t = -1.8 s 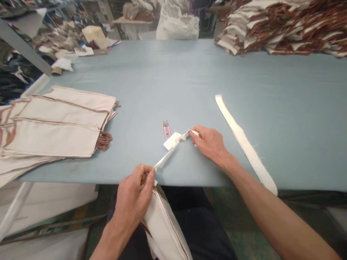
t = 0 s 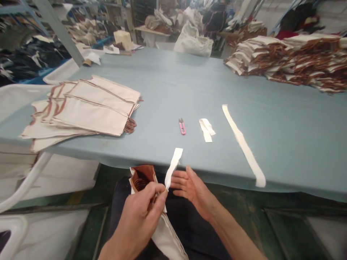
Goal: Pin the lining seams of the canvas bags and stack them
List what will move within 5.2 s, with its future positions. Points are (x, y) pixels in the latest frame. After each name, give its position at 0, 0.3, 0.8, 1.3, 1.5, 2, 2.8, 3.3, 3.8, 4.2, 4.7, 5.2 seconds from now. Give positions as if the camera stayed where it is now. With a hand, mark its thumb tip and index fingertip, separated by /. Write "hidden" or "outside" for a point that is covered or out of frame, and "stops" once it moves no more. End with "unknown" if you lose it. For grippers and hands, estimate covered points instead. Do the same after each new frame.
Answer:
cream canvas bag with brown lining: (162, 222) (150, 215) (148, 238) outside outside outside outside outside outside outside outside outside
short white fabric strip: (173, 168) (178, 190) (189, 223) outside outside (174, 242) (174, 248) (179, 238) outside outside outside outside
left hand: (164, 193)/(165, 201) (176, 224)/(180, 232) outside/(179, 256) outside outside (191, 251)/(178, 257) outside outside outside outside outside outside
right hand: (184, 165)/(171, 176) (166, 163)/(166, 166) (182, 231)/(167, 242) outside outside (188, 242)/(174, 217) (180, 244)/(181, 254) (183, 238)/(183, 239) (197, 256)/outside outside outside outside

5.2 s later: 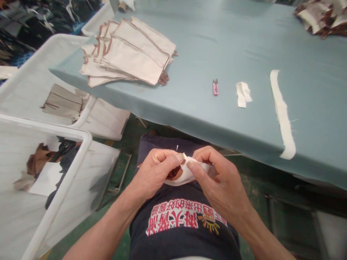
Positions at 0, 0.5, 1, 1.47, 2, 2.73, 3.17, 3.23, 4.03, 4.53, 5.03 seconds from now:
cream canvas bag with brown lining: (181, 176) (182, 175) (186, 173) (180, 168) (182, 168) (186, 176) (183, 176) (182, 177) (193, 175) (190, 176) (191, 180)
short white fabric strip: (195, 168) (199, 167) (200, 167) (194, 175) (199, 185) (198, 209) (190, 203) (190, 203) (199, 202) (198, 209) (192, 209)
left hand: (183, 158)/(173, 177) (183, 156)/(174, 174) (189, 163)/(184, 174) (184, 171)/(190, 178) (178, 166)/(184, 173) (169, 176)/(178, 181) (169, 172)/(179, 175) (169, 172)/(180, 175) (181, 177)/(195, 177) (185, 173)/(175, 184) (197, 172)/(178, 188)
right hand: (190, 161)/(196, 171) (191, 159)/(197, 170) (191, 160)/(195, 168) (190, 160)/(192, 167) (194, 145)/(189, 152) (183, 171)/(189, 171) (184, 170)/(197, 175) (186, 171)/(197, 176) (193, 173)/(196, 175) (199, 179)/(201, 185) (197, 178)/(199, 185)

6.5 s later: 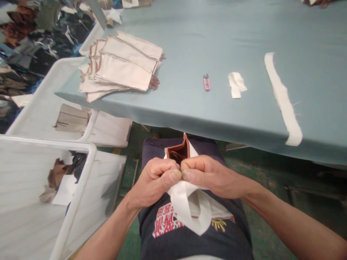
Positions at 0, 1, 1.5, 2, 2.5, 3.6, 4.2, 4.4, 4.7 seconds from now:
cream canvas bag with brown lining: (187, 182) (185, 182) (189, 182) (198, 175) (192, 168) (189, 196) (185, 203) (188, 203) (183, 207)
short white fabric strip: (187, 209) (206, 242) (209, 239) (241, 179) hidden hidden hidden hidden hidden
left hand: (182, 173)/(164, 186) (210, 230)/(195, 231) (200, 204)/(174, 193) (176, 170)/(180, 175) (194, 154)/(192, 165) (179, 159)/(180, 165) (174, 157)/(172, 170) (172, 157)/(175, 165) (168, 164)/(165, 174)
right hand: (178, 176)/(196, 182) (215, 213)/(215, 221) (196, 201)/(225, 201) (219, 144)/(225, 155) (211, 118)/(209, 129) (196, 158)/(199, 164) (192, 157)/(192, 166) (190, 157)/(191, 164) (182, 164)/(190, 170)

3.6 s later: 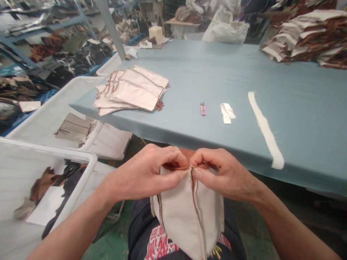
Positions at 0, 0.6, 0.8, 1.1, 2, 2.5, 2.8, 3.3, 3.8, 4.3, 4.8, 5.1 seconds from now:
cream canvas bag with brown lining: (188, 204) (184, 210) (186, 210) (183, 210) (187, 213) (192, 211) (193, 209) (194, 206) (191, 202) (189, 203) (178, 203) (173, 205)
left hand: (181, 170)/(182, 176) (177, 169)/(175, 180) (175, 168)/(177, 176) (172, 174)/(170, 182) (187, 183)/(171, 187) (183, 179)/(180, 189) (185, 175)/(180, 185) (187, 172)/(181, 183) (177, 168)/(176, 174) (175, 166)/(171, 175) (164, 170)/(165, 176) (157, 173)/(159, 177)
right hand: (194, 171)/(197, 177) (191, 170)/(191, 177) (190, 170)/(191, 176) (184, 174)/(189, 180) (182, 180)/(193, 184) (191, 175)/(193, 178) (191, 170)/(192, 181) (196, 165)/(199, 179) (192, 162)/(194, 168) (185, 171)/(183, 171) (176, 174)/(181, 177) (176, 171)/(176, 179)

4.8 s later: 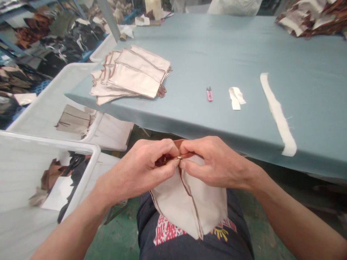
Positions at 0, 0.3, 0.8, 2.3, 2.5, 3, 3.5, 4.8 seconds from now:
cream canvas bag with brown lining: (189, 193) (183, 195) (189, 195) (197, 189) (196, 190) (199, 198) (196, 198) (186, 199)
left hand: (171, 160)/(174, 165) (164, 163)/(166, 167) (169, 158)/(169, 166) (184, 166)/(184, 170) (187, 165)/(183, 172) (188, 186)/(174, 189) (197, 175)/(187, 181) (195, 172)/(179, 168)
right hand: (185, 163)/(190, 166) (184, 160)/(185, 169) (187, 161)/(191, 163) (199, 160)/(197, 169) (198, 160)/(200, 173) (196, 183)/(206, 190) (202, 171)/(207, 175) (214, 145)/(220, 157)

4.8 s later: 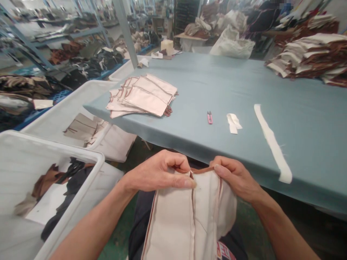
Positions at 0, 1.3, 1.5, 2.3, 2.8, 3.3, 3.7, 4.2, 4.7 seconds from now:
cream canvas bag with brown lining: (187, 213) (185, 217) (183, 216) (180, 196) (176, 182) (187, 209) (194, 206) (190, 163) (203, 150)
left hand: (196, 187)/(182, 182) (196, 178)/(185, 186) (198, 177)/(181, 186) (185, 156)/(176, 174) (178, 150)/(172, 166) (188, 165)/(179, 178) (189, 166)/(181, 180) (195, 154)/(189, 165) (214, 158)/(211, 167)
right hand: (213, 164)/(219, 176) (193, 174)/(202, 178) (191, 173)/(199, 178) (186, 165)/(187, 172) (183, 159)/(179, 162) (191, 176)/(187, 182) (194, 178)/(192, 183) (209, 168)/(203, 172) (244, 129)/(242, 130)

